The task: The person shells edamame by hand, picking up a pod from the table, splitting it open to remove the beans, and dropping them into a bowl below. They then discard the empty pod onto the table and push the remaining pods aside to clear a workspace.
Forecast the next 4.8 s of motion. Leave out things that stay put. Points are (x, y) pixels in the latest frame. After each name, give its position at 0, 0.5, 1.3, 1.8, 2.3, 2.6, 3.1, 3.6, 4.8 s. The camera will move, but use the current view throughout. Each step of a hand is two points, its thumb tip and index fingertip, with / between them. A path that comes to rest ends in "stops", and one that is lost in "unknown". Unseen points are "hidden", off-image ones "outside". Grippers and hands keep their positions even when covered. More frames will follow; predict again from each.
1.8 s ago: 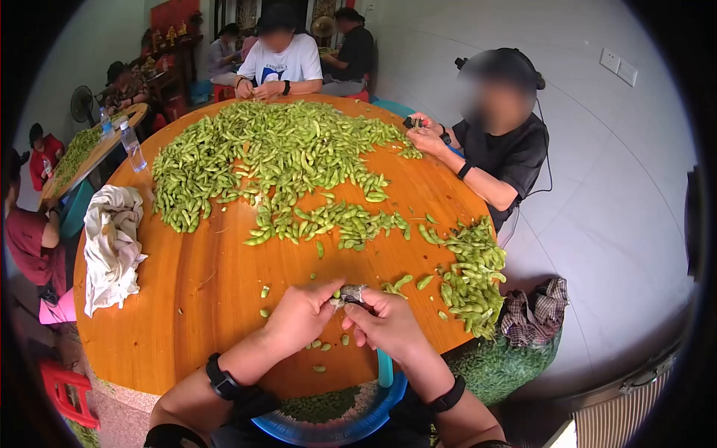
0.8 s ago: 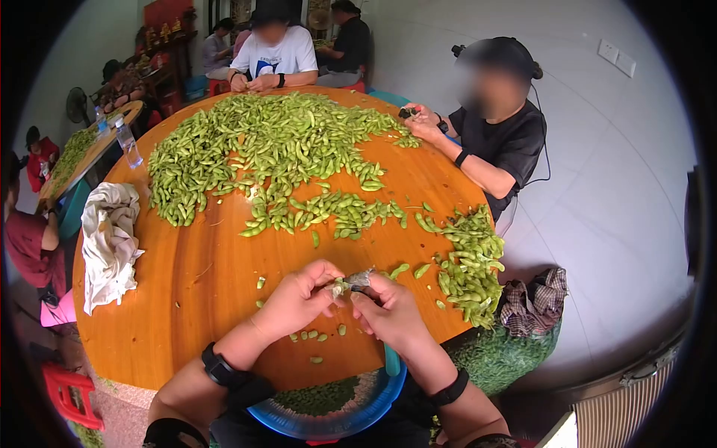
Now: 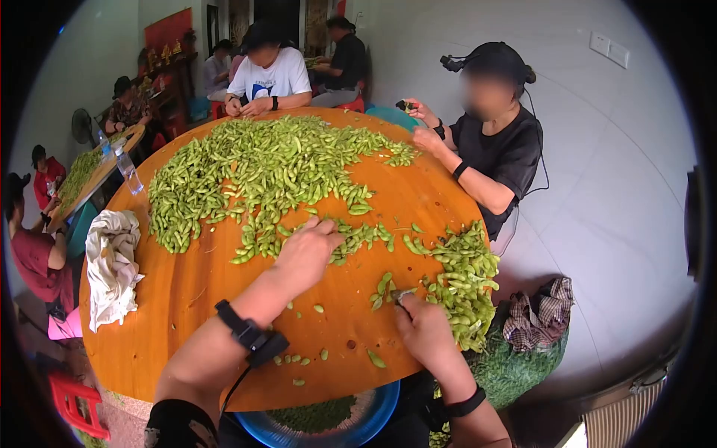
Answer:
small cutter with teal handle: (403, 310) (399, 330) (350, 352) (344, 358) (337, 364) (338, 379) (420, 349) (426, 348) (356, 367)
green edamame pod: hidden (350, 273) (318, 306) (309, 304) (312, 312) (314, 322) (391, 306) (391, 306) hidden
left hand: (324, 251)/(337, 242) (334, 286)/(349, 270) (308, 318)/(320, 300) (308, 310)/(318, 295) (309, 317)/(318, 314) (305, 321)/(316, 309) (307, 323)/(312, 312) (307, 253)/(304, 246) (311, 319)/(329, 308)
right hand: (400, 310)/(403, 309) (371, 298)/(367, 296) (330, 313)/(324, 315) (319, 313)/(314, 318) (322, 324)/(315, 322) (323, 337)/(317, 336) (414, 310)/(409, 314) (412, 310)/(405, 310) (338, 326)/(331, 326)

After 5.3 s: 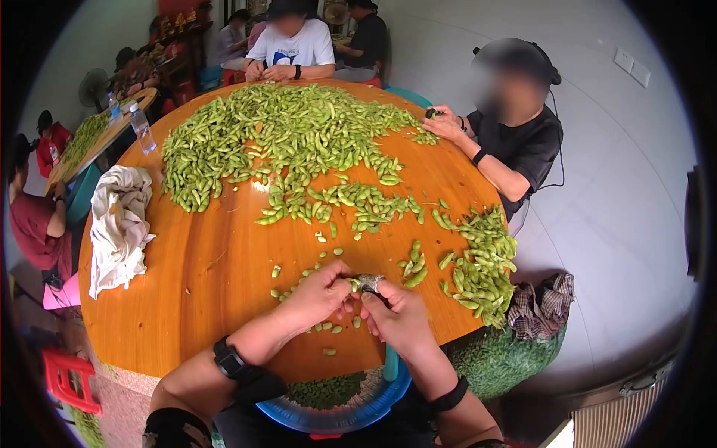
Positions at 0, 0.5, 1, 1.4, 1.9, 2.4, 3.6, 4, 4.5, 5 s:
small cutter with teal handle: (390, 338) (414, 324) (448, 326) (404, 332) (394, 346) (390, 338) (440, 332) (409, 339) (399, 347) (393, 312)
green edamame pod: (355, 284) (389, 272) (416, 268) (416, 268) (416, 268) (416, 268) hidden hidden hidden hidden
green edamame pod: hidden hidden hidden hidden hidden hidden hidden (375, 276) (368, 286) (367, 292)
left hand: (346, 285)/(356, 283) (351, 295)/(361, 290) (328, 227)/(336, 223) (354, 278)/(360, 273) (355, 303)/(365, 282) (351, 289)/(360, 281) (353, 227)/(356, 218) (366, 282)/(373, 275) (360, 289)/(371, 283) (358, 306)/(364, 282)
right hand: (364, 296)/(357, 296) (404, 279)/(396, 275) (438, 289)/(432, 292) (381, 291)/(369, 291) (370, 304)/(361, 300) (371, 296)/(362, 295) (422, 290)/(420, 300) (389, 296)/(378, 297) (379, 302)/(370, 297) (375, 307)/(367, 302)

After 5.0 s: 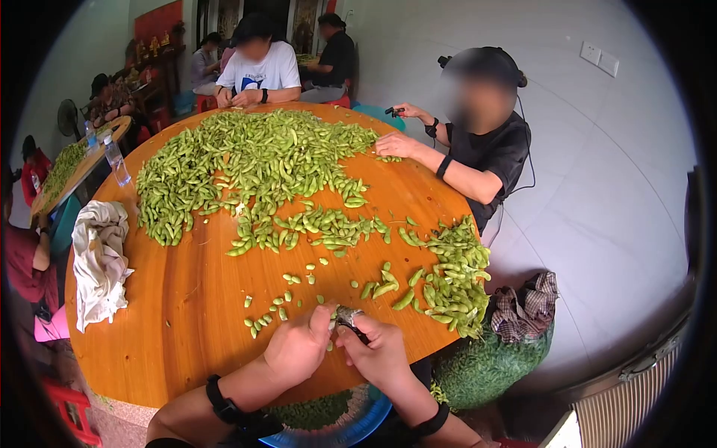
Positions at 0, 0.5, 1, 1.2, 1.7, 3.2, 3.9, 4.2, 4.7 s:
small cutter with teal handle: (361, 335) (370, 368) (360, 338) (401, 313) (382, 290) (391, 284) stops
bunch of shelled green beans: hidden hidden (273, 308) (273, 308) (290, 312) (316, 331) (343, 407) (325, 413) hidden
left hand: (327, 331)/(330, 308) (328, 327)/(335, 317) (321, 323)/(326, 312) (312, 325)/(322, 315) (279, 301)/(272, 271) (309, 350)/(284, 302) (347, 410)/(361, 399) (324, 427)/(338, 413) outside
right hand: (342, 331)/(334, 327) (349, 327)/(341, 328) (339, 335)/(335, 333) (393, 308)/(391, 301) (384, 305)/(381, 295) (389, 289)/(388, 285) (385, 293)/(384, 288) (385, 292)/(382, 286) (385, 293)/(383, 294)

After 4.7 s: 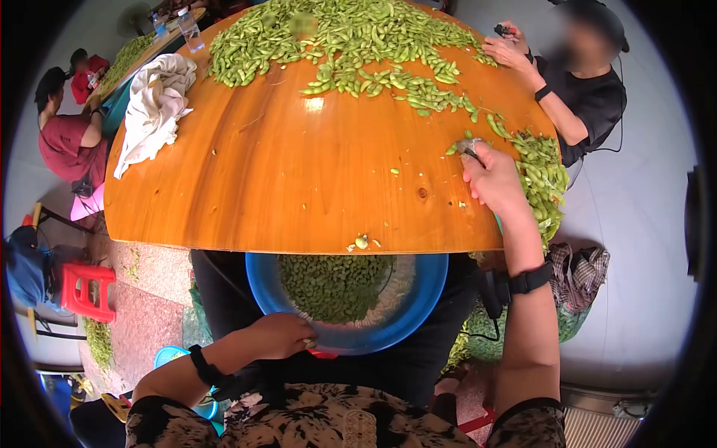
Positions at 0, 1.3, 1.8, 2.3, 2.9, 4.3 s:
small cutter with teal handle: (474, 156) (473, 157) (472, 155) (482, 156) (474, 161) (421, 216)
left hand: (306, 345)/(315, 337) (381, 270)/(394, 258) (309, 319)/(330, 308) (388, 267)/(402, 254) (412, 83)/(414, 83) (383, 157)/(406, 134)
right hand: (465, 159)/(463, 162) (467, 165)/(468, 160) (470, 160)/(468, 158) (478, 159)/(480, 159) (481, 184)/(479, 174) (406, 158)/(399, 172)

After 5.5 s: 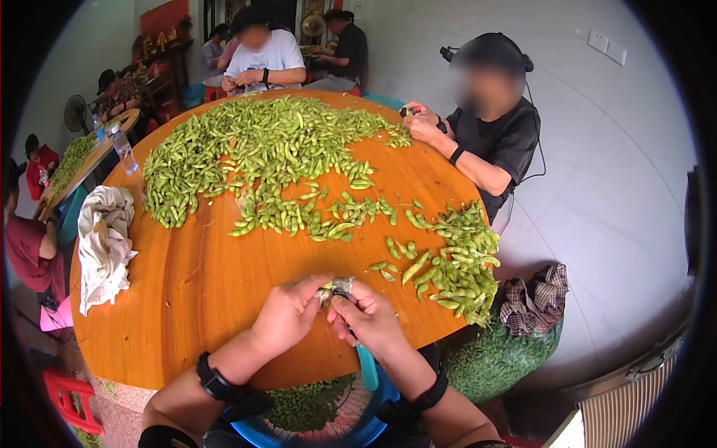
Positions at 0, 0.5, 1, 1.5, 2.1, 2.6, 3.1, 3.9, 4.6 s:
small cutter with teal handle: (360, 344) (360, 342) (360, 343) (385, 333) (428, 326) (355, 306) (360, 346) (366, 339) (410, 331)
green edamame pod: (327, 287) (323, 284) (323, 291) (363, 274) hidden hidden hidden hidden hidden
green edamame pod: hidden hidden hidden hidden hidden (326, 280) (320, 278) (326, 285) (370, 287)
left hand: (315, 296)/(329, 279) (312, 281)/(327, 276) (311, 287)/(323, 286) (304, 300)/(322, 298) (336, 234)/(339, 225) (324, 285)/(327, 277) (311, 295)/(323, 259) (321, 294)/(336, 276) (314, 315)/(323, 305)
right hand: (334, 299)/(331, 304) (338, 294)/(327, 294) (336, 297)/(326, 296) (375, 284)/(370, 277) (415, 281)/(406, 284) (340, 303)/(348, 302) (329, 298)/(326, 306) (341, 294)/(333, 301) (386, 296)/(382, 290)

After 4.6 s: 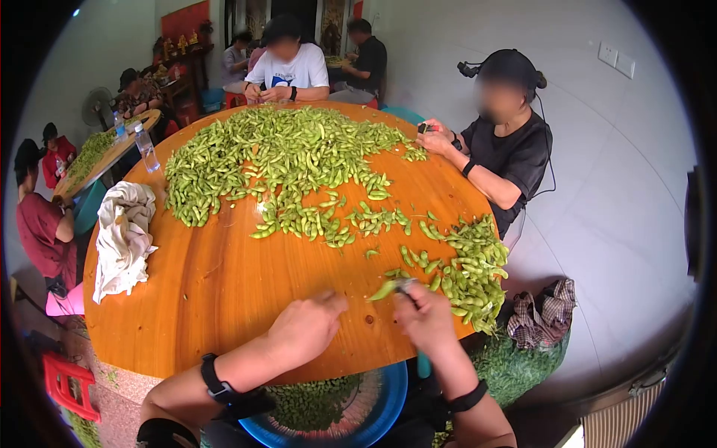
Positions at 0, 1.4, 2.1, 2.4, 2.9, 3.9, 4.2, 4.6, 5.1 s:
small cutter with teal handle: (419, 334) (375, 345) (373, 338) (374, 337) (374, 333) (354, 341) (359, 337) (356, 338) (381, 325)
green edamame pod: hidden (342, 288) (340, 284) (339, 287) (336, 284) (329, 288) (333, 284) (330, 286) (354, 272)
left hand: (330, 314)/(339, 306) (331, 303)/(342, 274) (329, 300)/(347, 274) (326, 303)/(345, 271) (328, 283)/(348, 276) (323, 286)/(339, 290) (325, 288)/(336, 296) (323, 292)/(331, 293) (331, 288)/(339, 286)
right hand: (398, 300)/(394, 294) (348, 303)/(346, 313) (347, 296)/(341, 300) (351, 296)/(343, 300) (348, 292)/(341, 297) (339, 296)/(331, 296) (346, 292)/(338, 292) (342, 294)/(333, 293) (372, 280)/(364, 277)

